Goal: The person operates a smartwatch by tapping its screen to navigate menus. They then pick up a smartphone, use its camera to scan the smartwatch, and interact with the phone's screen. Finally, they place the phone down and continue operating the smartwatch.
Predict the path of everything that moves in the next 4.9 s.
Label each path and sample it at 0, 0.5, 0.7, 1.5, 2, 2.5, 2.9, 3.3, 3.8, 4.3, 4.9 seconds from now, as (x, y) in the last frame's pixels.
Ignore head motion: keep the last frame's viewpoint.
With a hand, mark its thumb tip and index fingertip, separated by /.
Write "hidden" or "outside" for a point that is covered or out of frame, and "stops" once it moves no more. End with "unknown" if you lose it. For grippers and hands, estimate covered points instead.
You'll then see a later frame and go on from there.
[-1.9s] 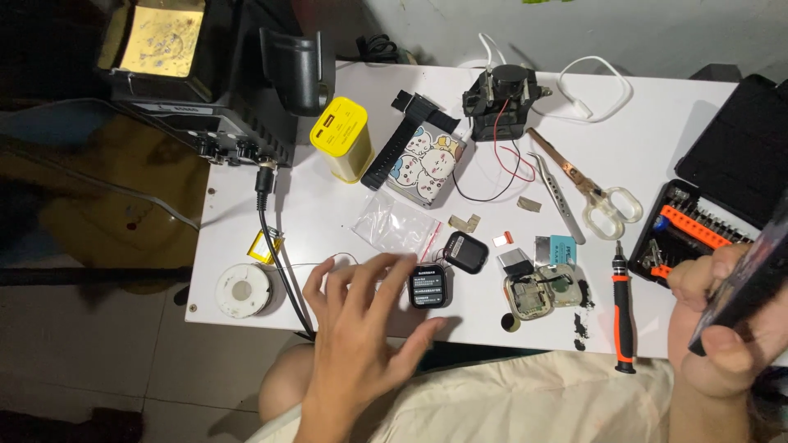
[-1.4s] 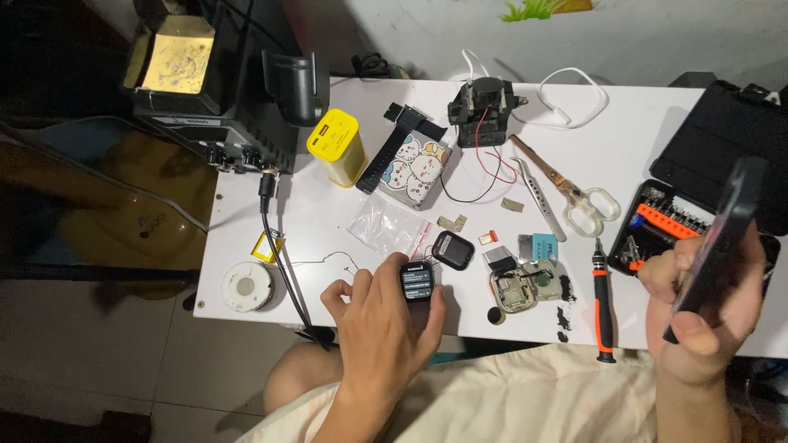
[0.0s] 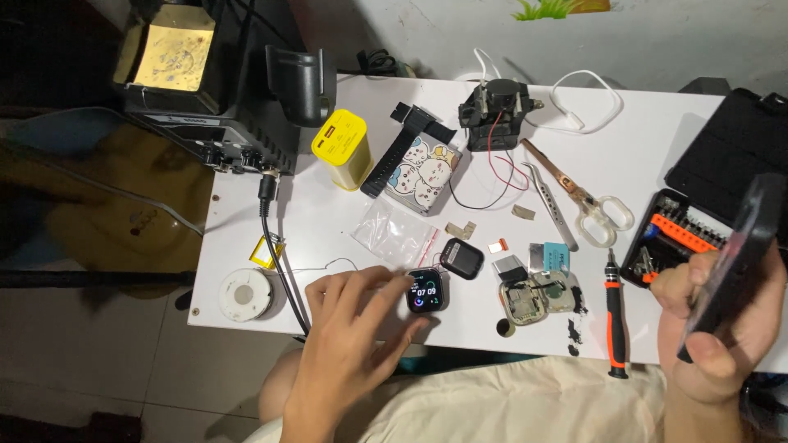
black smartphone: (734, 267) (729, 268) (731, 268) (741, 261) (729, 210) (724, 221) (726, 227) (724, 229) (703, 232) stops
left hand: (422, 320)/(408, 279) (427, 316)/(419, 288) (427, 313)/(416, 281) (427, 314)/(406, 301) (432, 316)/(422, 301) (431, 317)/(421, 304) (430, 316)/(423, 293) (431, 317)/(425, 288) (431, 316)/(422, 297) (428, 315)/(422, 281) (423, 313)/(422, 273)
right hand: (695, 335)/(742, 238) (701, 339)/(724, 274) (700, 336)/(731, 250) (707, 320)/(765, 219) (690, 247)/(771, 201) (700, 255)/(749, 235) (703, 259)/(753, 238) (702, 263)/(757, 239) (638, 300)/(677, 256) (447, 335)/(439, 309) (443, 322)/(432, 298)

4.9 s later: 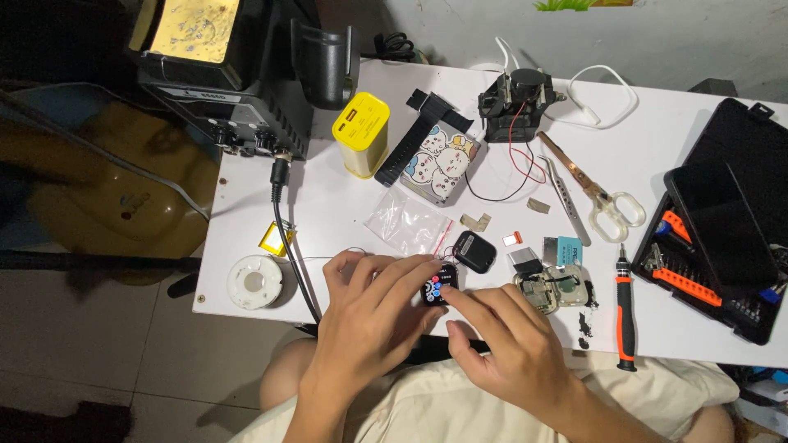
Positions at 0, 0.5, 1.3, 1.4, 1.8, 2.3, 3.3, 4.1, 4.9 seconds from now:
right hand: (456, 313)/(447, 289) (458, 310)/(450, 280) (458, 312)/(454, 278) (459, 312)/(453, 280) (460, 312)/(453, 284) (457, 312)/(452, 281) (458, 312)/(442, 286) (468, 313)/(467, 275) (467, 314)/(460, 283)

